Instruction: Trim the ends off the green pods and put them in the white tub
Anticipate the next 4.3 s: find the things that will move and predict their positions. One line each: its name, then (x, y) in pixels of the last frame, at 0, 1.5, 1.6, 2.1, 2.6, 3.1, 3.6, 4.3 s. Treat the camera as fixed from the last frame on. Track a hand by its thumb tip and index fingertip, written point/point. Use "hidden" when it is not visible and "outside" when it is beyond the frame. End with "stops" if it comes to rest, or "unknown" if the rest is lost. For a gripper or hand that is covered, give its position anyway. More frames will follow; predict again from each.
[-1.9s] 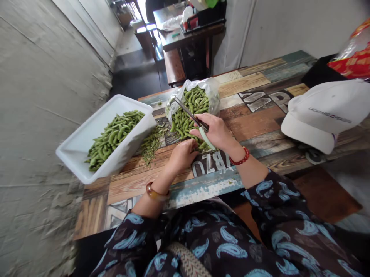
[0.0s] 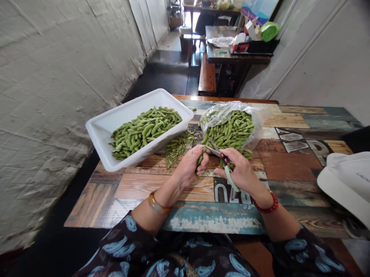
scissors with pale green handles: (223, 159) (223, 162) (222, 161) (229, 158) (223, 162) (224, 162) (241, 150) (235, 156)
left hand: (205, 145)/(208, 153) (213, 153)/(209, 156) (212, 152)/(206, 154) (210, 151)/(205, 151) (215, 157)/(216, 156) (216, 158)/(216, 158) (219, 160)/(216, 167) (216, 157)/(211, 157)
right hand: (214, 170)/(216, 153) (214, 173)/(215, 159) (214, 172)/(215, 159) (219, 163)/(220, 150) (215, 173)/(215, 155) (217, 171)/(216, 156) (230, 154)/(232, 142) (224, 161)/(225, 148)

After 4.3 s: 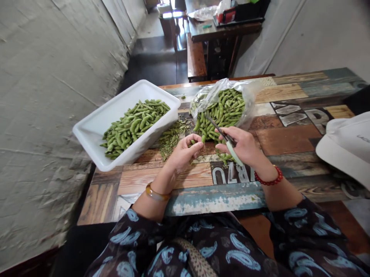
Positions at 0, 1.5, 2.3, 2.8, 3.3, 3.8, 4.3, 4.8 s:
scissors with pale green handles: (225, 138) (218, 145) (219, 144) (220, 147) (224, 138) (219, 141) (215, 143) (215, 146)
handful of green pods: (193, 143) (189, 143) (190, 143) (189, 145) (189, 138) (182, 145) (187, 149) (196, 155)
left hand: (205, 143)/(201, 144) (204, 143)/(205, 143) (203, 143)/(203, 144) (205, 145)/(206, 145) (195, 136)/(190, 137) (190, 133)/(186, 134) (196, 136)/(192, 139) (203, 140)/(201, 142)
right hand: (215, 146)/(215, 133) (212, 158)/(208, 142) (212, 157)/(210, 140) (213, 157)/(210, 143) (214, 145)/(214, 132) (211, 151)/(211, 137) (208, 157)/(206, 140) (207, 158)/(206, 141)

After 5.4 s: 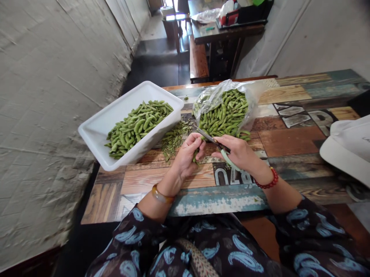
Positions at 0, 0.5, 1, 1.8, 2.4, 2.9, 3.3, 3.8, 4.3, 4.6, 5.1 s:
scissors with pale green handles: (219, 145) (248, 123) (237, 130) (222, 145) (218, 146) (217, 149) (217, 148) (217, 145) (217, 148) (217, 149) (224, 143)
handful of green pods: (196, 152) hidden hidden (197, 147) (196, 145) (195, 145) (194, 145) (189, 146) (195, 149) (196, 148) (191, 148)
left hand: (204, 138)/(201, 140) (216, 143)/(217, 144) (229, 156)/(227, 153) (207, 142)/(205, 142) (210, 143)/(207, 145) (210, 143)/(203, 147) (209, 143)/(202, 146) (195, 135)/(191, 140) (202, 138)/(198, 144) (201, 138)/(197, 143) (196, 138)/(190, 139)
right hand: (213, 156)/(211, 143) (234, 129)/(236, 118) (227, 136)/(227, 124) (215, 158)/(213, 141) (212, 161)/(210, 144) (210, 161)/(209, 146) (211, 159)/(209, 147) (210, 158)/(210, 142) (208, 160)/(209, 144) (208, 158)/(210, 147) (215, 149)/(215, 138)

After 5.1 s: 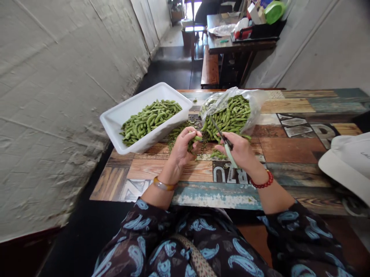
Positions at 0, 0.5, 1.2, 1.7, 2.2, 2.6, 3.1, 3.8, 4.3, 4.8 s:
scissors with pale green handles: (224, 142) (233, 134) (230, 137) (231, 135) (240, 128) (242, 128) (261, 118) (269, 115) (256, 122) (254, 122)
left hand: (198, 133)/(194, 134) (153, 101)/(152, 91) (151, 126)/(157, 117) (137, 121)/(140, 116) unknown
right hand: (215, 146)/(216, 136) (224, 137)/(224, 129) (220, 142)/(220, 133) (222, 141)/(222, 132) (229, 133)/(230, 126) (230, 130)/(231, 123) (246, 123)/(246, 115) (255, 119)/(255, 113) (244, 123)/(245, 116) (241, 126)/(244, 118)

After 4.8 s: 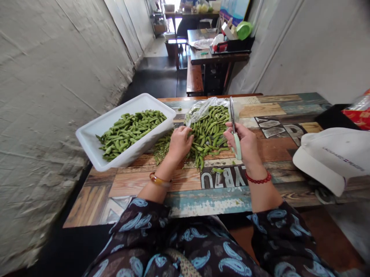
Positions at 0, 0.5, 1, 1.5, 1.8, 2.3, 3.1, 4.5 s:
scissors with pale green handles: (234, 129) (227, 134) (208, 144) (210, 144) (208, 144) (208, 146) (202, 153) (202, 153)
handful of green pods: hidden (194, 135) (194, 150) (197, 152) (197, 156) (191, 149) (183, 148) (182, 147)
left hand: (194, 136)/(194, 133) (192, 138)/(194, 135) (195, 152)/(192, 148) (194, 153)/(193, 151) (200, 158)/(200, 154) (192, 149)/(191, 152) (189, 148)/(190, 151) (189, 147)/(190, 151)
right hand: (223, 134)/(225, 126) (216, 138)/(218, 131) (199, 152)/(200, 142) (201, 152)/(202, 142) (201, 153)/(200, 144) (201, 153)/(200, 142) (196, 164)/(195, 146) (196, 163)/(196, 148)

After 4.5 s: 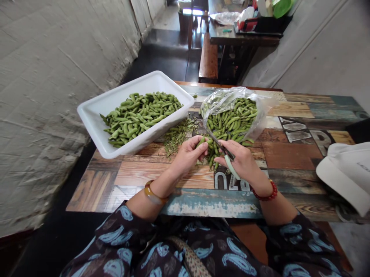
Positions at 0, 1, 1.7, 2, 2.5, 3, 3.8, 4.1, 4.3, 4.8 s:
handful of green pods: (202, 141) hidden (195, 139) (198, 138) (195, 139) (197, 151) (200, 156) (199, 157) (200, 157) (198, 144)
right hand: (214, 160)/(215, 143) (213, 163)/(211, 147) (218, 153)/(217, 140) (216, 156)/(216, 142) (214, 160)/(213, 144) (216, 155)/(218, 140) (212, 162)/(210, 146) (212, 162)/(210, 147) (213, 161)/(211, 147) (216, 153)/(216, 141)

